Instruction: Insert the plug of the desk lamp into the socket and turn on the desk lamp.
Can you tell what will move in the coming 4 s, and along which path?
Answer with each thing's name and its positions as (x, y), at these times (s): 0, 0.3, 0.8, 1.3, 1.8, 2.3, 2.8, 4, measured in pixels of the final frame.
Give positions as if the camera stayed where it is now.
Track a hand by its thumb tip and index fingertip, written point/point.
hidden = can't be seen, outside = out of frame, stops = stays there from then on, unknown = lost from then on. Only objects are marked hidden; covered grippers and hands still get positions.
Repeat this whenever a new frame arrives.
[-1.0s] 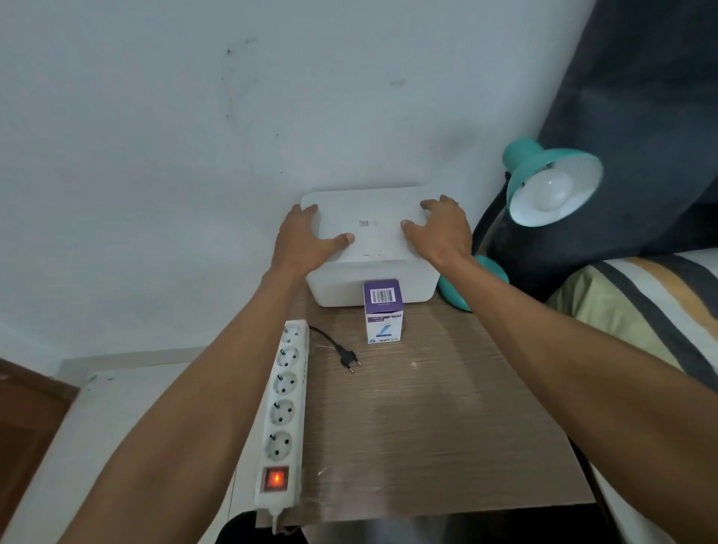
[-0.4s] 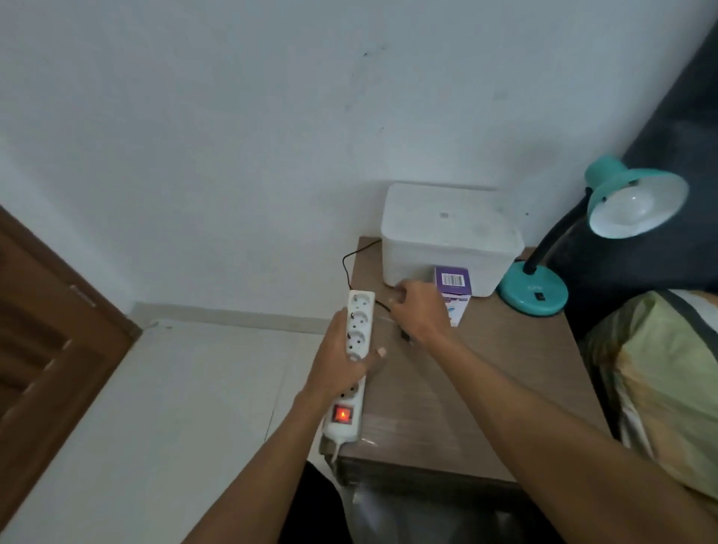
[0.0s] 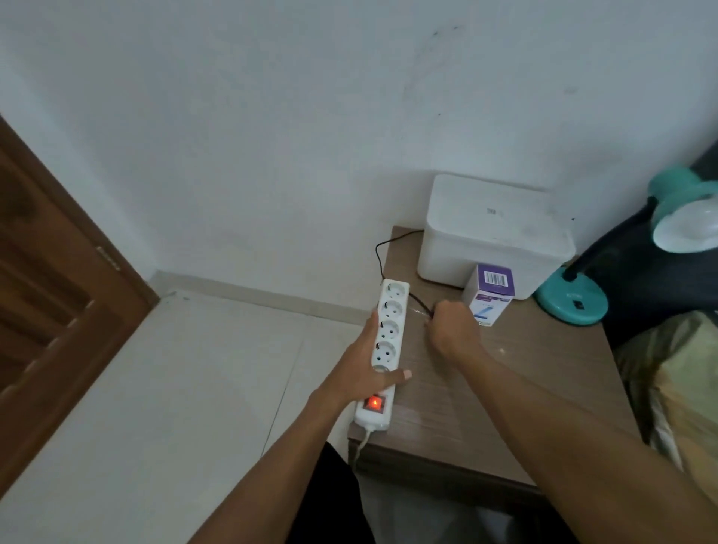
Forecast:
black lamp plug with cord: (437, 311) (433, 301) (398, 301) (400, 305) (391, 309) stops
left hand: (412, 373)/(383, 307) (407, 376)/(377, 307) (408, 371)/(380, 307) (407, 373)/(381, 310) (408, 373)/(380, 314) (439, 384)/(447, 340) (576, 352)/(558, 326) (569, 322)/(560, 302)
right hand: (434, 317)/(437, 318) (433, 306)/(431, 304) (393, 304)/(396, 300) (392, 309)/(394, 306) (393, 312)/(397, 304) (504, 376)/(502, 368) (584, 348)/(593, 331) (580, 325)/(583, 307)

